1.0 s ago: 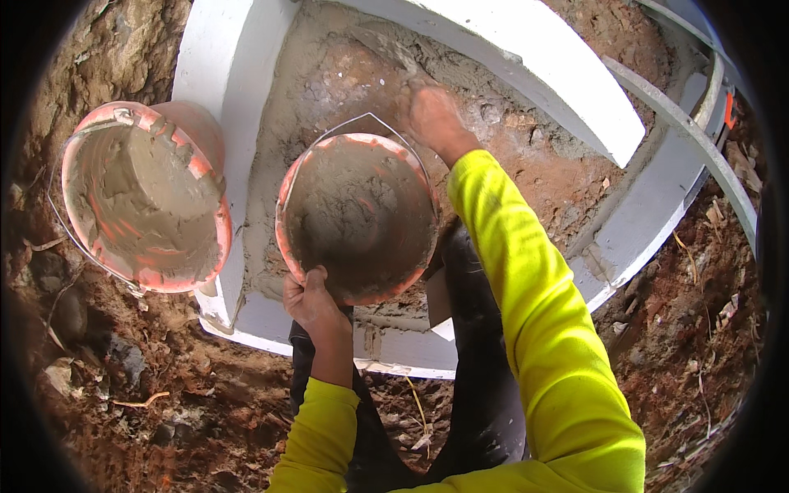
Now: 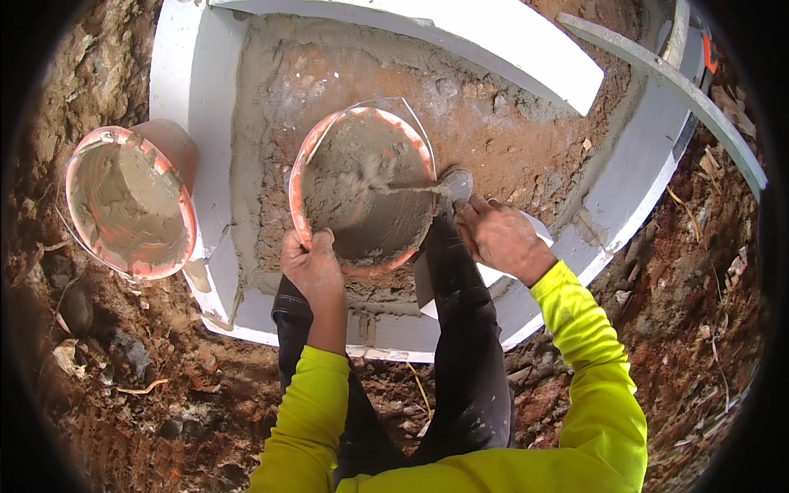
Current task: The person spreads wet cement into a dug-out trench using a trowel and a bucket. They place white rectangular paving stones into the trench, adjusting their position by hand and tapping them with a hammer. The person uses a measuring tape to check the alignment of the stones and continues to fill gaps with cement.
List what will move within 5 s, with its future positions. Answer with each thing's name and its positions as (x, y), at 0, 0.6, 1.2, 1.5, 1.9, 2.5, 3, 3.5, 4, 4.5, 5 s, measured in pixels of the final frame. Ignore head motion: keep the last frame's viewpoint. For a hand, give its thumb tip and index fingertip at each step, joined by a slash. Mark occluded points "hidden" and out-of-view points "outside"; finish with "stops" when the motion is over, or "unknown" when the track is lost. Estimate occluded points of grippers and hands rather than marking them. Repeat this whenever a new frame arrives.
orange cement bucket with wire handle: (362, 191) (416, 207) (447, 191) (404, 214) (344, 200) (360, 189) (396, 189) (402, 204) (401, 188) (405, 212) (315, 202)
trowel with wooden handle: (397, 186) (434, 190) (412, 241) (403, 263) (441, 257) (528, 108) (438, 153) (429, 193) (409, 208) (383, 253) (493, 98)
left hand: (326, 230)/(317, 244) (378, 242)/(367, 253) (435, 258)/(423, 273) (389, 268)/(376, 281) (303, 253)/(298, 254) (315, 239)/(311, 241) (354, 231)/(347, 246) (346, 240)/(334, 254) (354, 235)/(346, 248) (359, 260)/(347, 270) (286, 246)/(279, 252)
right hand: (467, 230)/(464, 209) (457, 244)/(454, 222) (470, 241)/(474, 232) (424, 287)/(417, 277) (494, 292)/(485, 273) (542, 137)/(546, 130) (473, 214)/(467, 189) (458, 247)/(452, 217) (448, 258)/(443, 227) (410, 296)/(403, 280) (496, 142)/(498, 125)

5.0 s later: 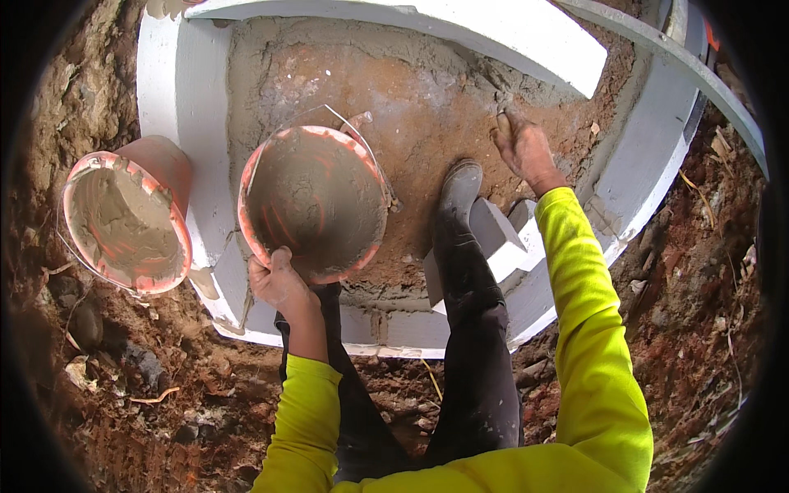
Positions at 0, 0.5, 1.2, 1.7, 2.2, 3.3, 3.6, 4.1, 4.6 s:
orange cement bucket with wire handle: (312, 203) (323, 191) (343, 180) (317, 208) (290, 200) (331, 194) (341, 191) (327, 199) (292, 202)
trowel with wooden handle: (493, 84) (514, 87) (383, 143) (381, 226) (326, 72) (357, 246) (351, 201) (377, 205) (335, 66)
left hand: (285, 249)/(278, 256) (289, 247)/(283, 251) (310, 232)/(304, 245) (332, 256)/(322, 269) (272, 245)/(267, 261) (277, 225)/(282, 250) (294, 222)/(294, 248) (319, 229)/(314, 256) (260, 239)/(275, 261)
right hand: (499, 130)/(501, 112) (526, 114)/(528, 100) (423, 203)/(410, 173) (406, 255)/(394, 237) (372, 138)/(371, 121) (408, 278)/(382, 244) (418, 246)/(392, 208) (407, 236)/(392, 210) (371, 134)/(374, 120)

